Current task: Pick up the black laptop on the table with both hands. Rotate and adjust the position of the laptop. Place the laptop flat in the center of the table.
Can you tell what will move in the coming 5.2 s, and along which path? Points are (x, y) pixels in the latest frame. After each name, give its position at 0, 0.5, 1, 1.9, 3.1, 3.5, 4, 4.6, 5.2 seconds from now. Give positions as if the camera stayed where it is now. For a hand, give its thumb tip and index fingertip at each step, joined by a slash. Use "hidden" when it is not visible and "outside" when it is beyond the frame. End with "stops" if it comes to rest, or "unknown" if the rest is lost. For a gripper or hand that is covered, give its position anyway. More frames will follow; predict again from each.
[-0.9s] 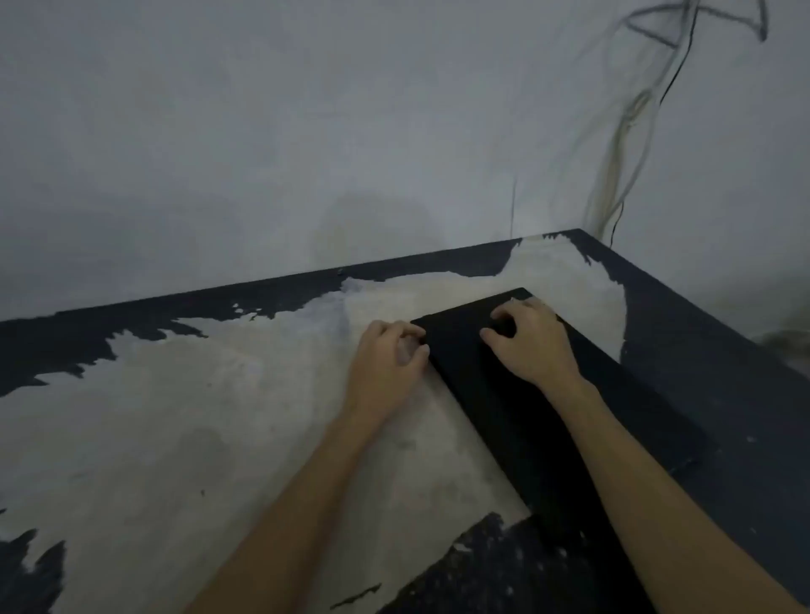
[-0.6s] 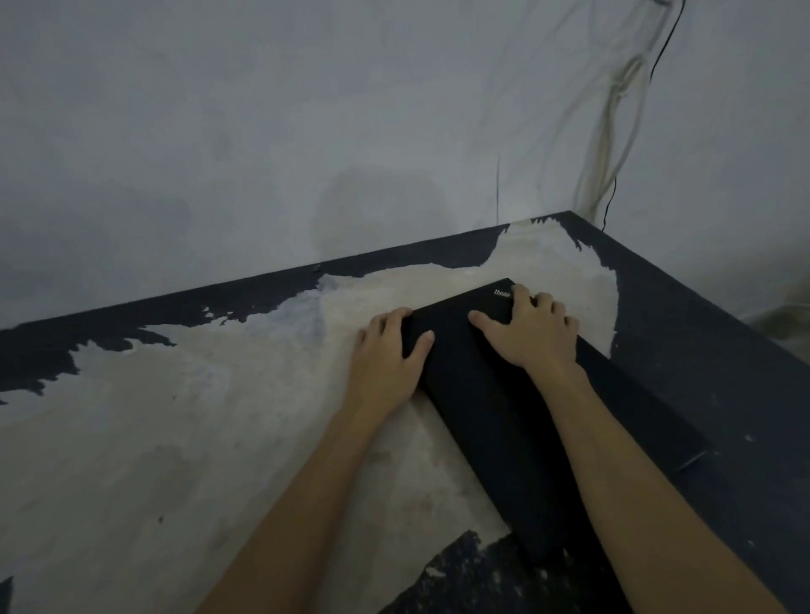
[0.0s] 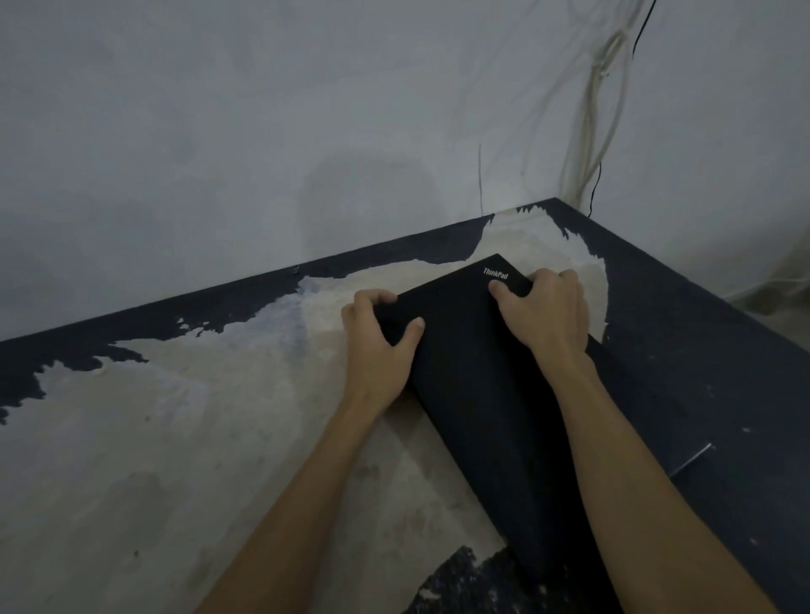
black ThinkPad laptop: (516, 385) (499, 383) (393, 385) (283, 327) (277, 293) (212, 316) (202, 348) (206, 354) (228, 348)
left hand: (418, 320)/(392, 296) (394, 304)/(362, 289) (297, 283)/(286, 274) (190, 322)/(197, 325) (199, 314)/(145, 291) (126, 334)/(75, 315) (94, 353)/(59, 313) (107, 364)/(101, 344) (127, 351)/(119, 337)
right hand: (495, 280)/(527, 290) (496, 274)/(521, 279) (413, 287)/(407, 302) (374, 275)/(367, 279) (379, 289)/(377, 292) (334, 290)/(337, 289) (307, 309)/(302, 271) (300, 319)/(302, 296) (308, 310)/(322, 292)

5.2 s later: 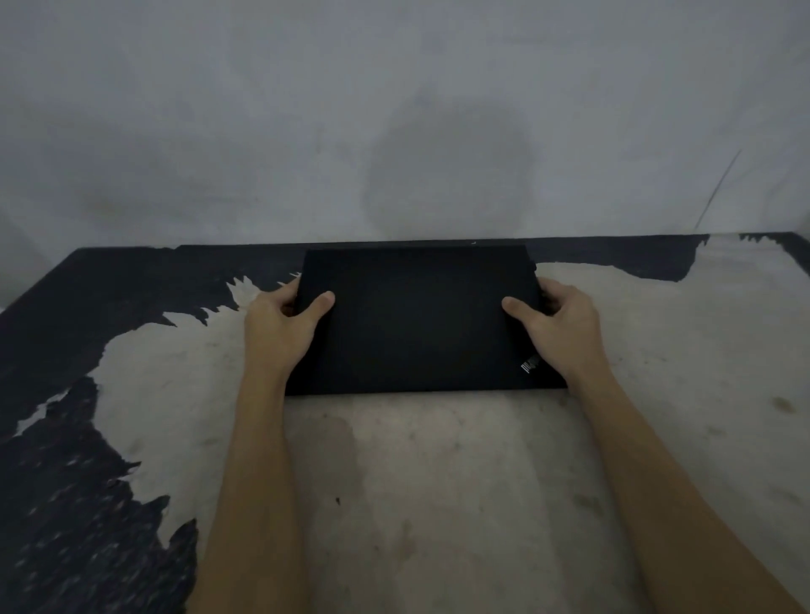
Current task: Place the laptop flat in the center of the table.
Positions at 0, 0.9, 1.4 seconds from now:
left hand: (327, 289)/(316, 272) (353, 360)/(340, 321) (337, 371)/(340, 354)
right hand: (507, 295)/(517, 278) (495, 343)/(518, 310) (474, 362)/(495, 333)

